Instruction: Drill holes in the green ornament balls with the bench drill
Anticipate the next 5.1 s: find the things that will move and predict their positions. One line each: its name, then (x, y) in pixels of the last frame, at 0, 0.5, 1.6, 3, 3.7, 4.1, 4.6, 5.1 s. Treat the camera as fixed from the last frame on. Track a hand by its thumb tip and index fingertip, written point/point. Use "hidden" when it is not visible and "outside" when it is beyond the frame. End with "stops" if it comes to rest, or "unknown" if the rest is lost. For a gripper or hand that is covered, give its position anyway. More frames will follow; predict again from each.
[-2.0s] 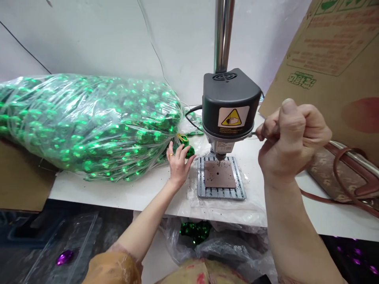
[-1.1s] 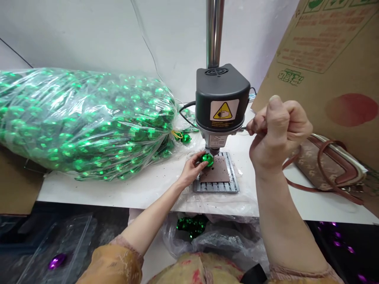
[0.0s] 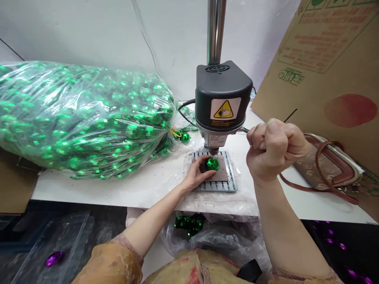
shiny green ornament ball: hidden hidden (189, 135) hidden (209, 158) (212, 161) stops
metal bench drill feed lever: (250, 133) (249, 135) (251, 126) (248, 123) (250, 126) (250, 126) (251, 128) (249, 134)
left hand: (217, 171)/(211, 158) (217, 171)/(211, 158) (213, 172)/(205, 162) unknown
right hand: (270, 122)/(270, 149) (264, 136)/(267, 159) (270, 90)/(271, 122) (277, 91)/(267, 122) (278, 88)/(269, 122) (278, 89)/(269, 121) (275, 98)/(267, 129) (269, 130)/(269, 156)

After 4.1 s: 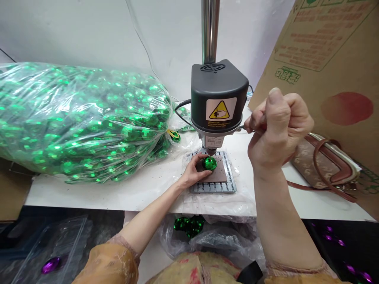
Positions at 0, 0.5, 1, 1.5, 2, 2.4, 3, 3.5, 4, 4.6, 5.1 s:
shiny green ornament ball: (210, 163) (210, 165) (210, 164) (210, 165) (209, 166) (196, 200) hidden hidden hidden hidden hidden
shiny green ornament ball: hidden hidden hidden hidden hidden hidden hidden (184, 137) (194, 157) (206, 160) (211, 165)
metal bench drill feed lever: (248, 127) (249, 128) (247, 134) (245, 139) (247, 135) (247, 128) (247, 130) (247, 128) (247, 130) stops
left hand: (213, 171)/(208, 156) (215, 171)/(209, 158) (215, 172)/(209, 158) (215, 172)/(209, 158) (215, 171)/(208, 158) (209, 204)/(200, 188) (187, 163)/(193, 164) (191, 138)/(188, 135) (196, 155)/(189, 151) (210, 165)/(200, 156) (215, 172)/(208, 158)
right hand: (275, 88)/(267, 121) (272, 97)/(265, 129) (267, 130)/(267, 157) (258, 145)/(265, 164) (266, 130)/(265, 159) (274, 92)/(269, 126) (277, 95)/(269, 129) (275, 100)/(265, 131) (279, 100)/(265, 131) (277, 102)/(266, 131) (280, 102)/(266, 133)

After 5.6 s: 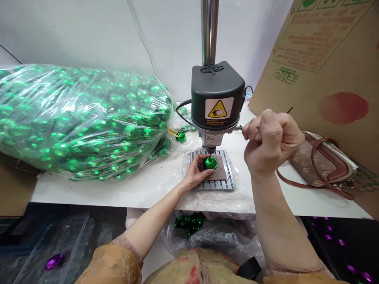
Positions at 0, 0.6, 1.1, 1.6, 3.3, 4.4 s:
shiny green ornament ball: (181, 136) (181, 136) (181, 136) (181, 136) (186, 135) (208, 160)
metal bench drill feed lever: (245, 129) (244, 135) (244, 137) (245, 123) (244, 118) (246, 119)
left hand: (216, 170)/(208, 157) (216, 169)/(208, 157) (216, 169)/(209, 157) (217, 169)/(209, 158) (194, 135)/(190, 132) (212, 167)/(207, 154)
right hand: (268, 113)/(262, 141) (258, 135)/(262, 158) (254, 144)/(259, 163) (260, 89)/(262, 120) (262, 75)/(263, 107) (261, 71)/(266, 105)

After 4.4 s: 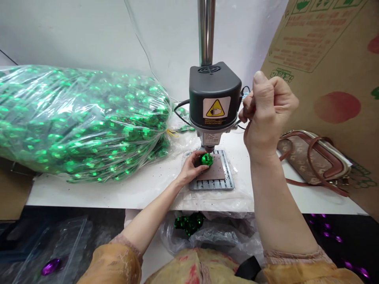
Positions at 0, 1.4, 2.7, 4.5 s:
shiny green ornament ball: (207, 159) (209, 162) (204, 172) hidden
metal bench drill feed lever: (243, 118) (242, 133) (245, 120) (238, 117)
left hand: (210, 166)/(206, 153) (215, 168)/(207, 157) (208, 181)/(201, 171) (188, 133)/(189, 132)
right hand: (257, 71)/(262, 105) (257, 128)/(260, 153) (260, 71)/(262, 109) (256, 87)/(258, 114)

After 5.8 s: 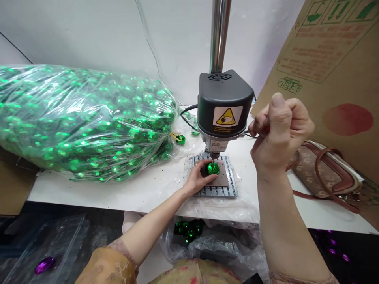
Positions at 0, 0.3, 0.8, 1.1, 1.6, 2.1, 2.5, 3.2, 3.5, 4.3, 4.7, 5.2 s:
shiny green ornament ball: (213, 169) (213, 169) (213, 168) (213, 168) (212, 169) (210, 185) hidden hidden hidden hidden hidden hidden
shiny green ornament ball: (180, 140) (180, 140) (180, 140) (180, 140) (180, 140) (180, 140) (180, 140) (189, 141) (190, 140) (212, 165) (215, 169) (214, 171)
metal bench drill feed lever: (252, 131) (252, 135) (250, 140) (249, 144) (247, 145) (251, 129) (251, 129) (252, 129) (252, 130) (254, 132) (254, 132) (253, 135)
left hand: (217, 175)/(212, 162) (217, 175)/(212, 162) (218, 175)/(212, 162) (217, 175)/(212, 162) (218, 174)/(212, 162) (217, 192)/(211, 178) (204, 215)/(210, 208) (189, 145)/(191, 138) (194, 141)/(194, 138) (212, 168)/(208, 157) (217, 176)/(211, 159) (217, 176)/(213, 162)
right hand: (273, 97)/(271, 124) (272, 113)/(269, 141) (286, 139)/(266, 164) (274, 148)/(264, 168) (266, 156)/(262, 175) (275, 87)/(270, 124) (277, 90)/(270, 125) (278, 91)/(270, 124) (275, 91)/(269, 124) (280, 94)/(270, 126) (282, 92)/(270, 127) (280, 107)/(268, 136)

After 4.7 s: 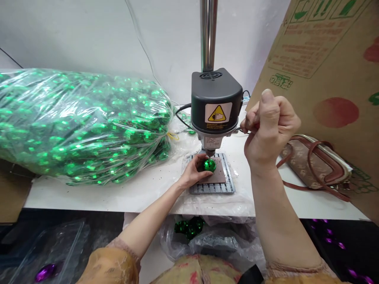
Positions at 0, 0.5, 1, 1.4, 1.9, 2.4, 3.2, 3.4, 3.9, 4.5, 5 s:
shiny green ornament ball: (210, 166) (209, 167) (207, 167) (208, 166) (208, 166) (202, 169) hidden hidden hidden hidden hidden
shiny green ornament ball: hidden hidden hidden hidden hidden (184, 138) (184, 138) (187, 136) (190, 145) (205, 166) (209, 167)
metal bench drill feed lever: (244, 128) (243, 131) (241, 136) (241, 138) (241, 140) (244, 130) (242, 131) (242, 131) (243, 129) stops
left hand: (214, 173)/(208, 157) (214, 173)/(210, 160) (214, 174)/(210, 160) (214, 174)/(210, 160) (213, 174)/(210, 160) (210, 175)/(201, 163) (190, 182)/(195, 183) (190, 143)/(191, 136) (195, 150)/(191, 139) (207, 168)/(204, 157) (213, 171)/(207, 159)
right hand: (267, 88)/(260, 122) (266, 102)/(258, 131) (262, 131)/(258, 156) (255, 139)/(260, 161) (252, 147)/(258, 167) (260, 98)/(259, 130) (265, 101)/(262, 131) (265, 102)/(260, 132) (265, 102)/(257, 131) (267, 101)/(260, 131) (266, 103)/(261, 131)

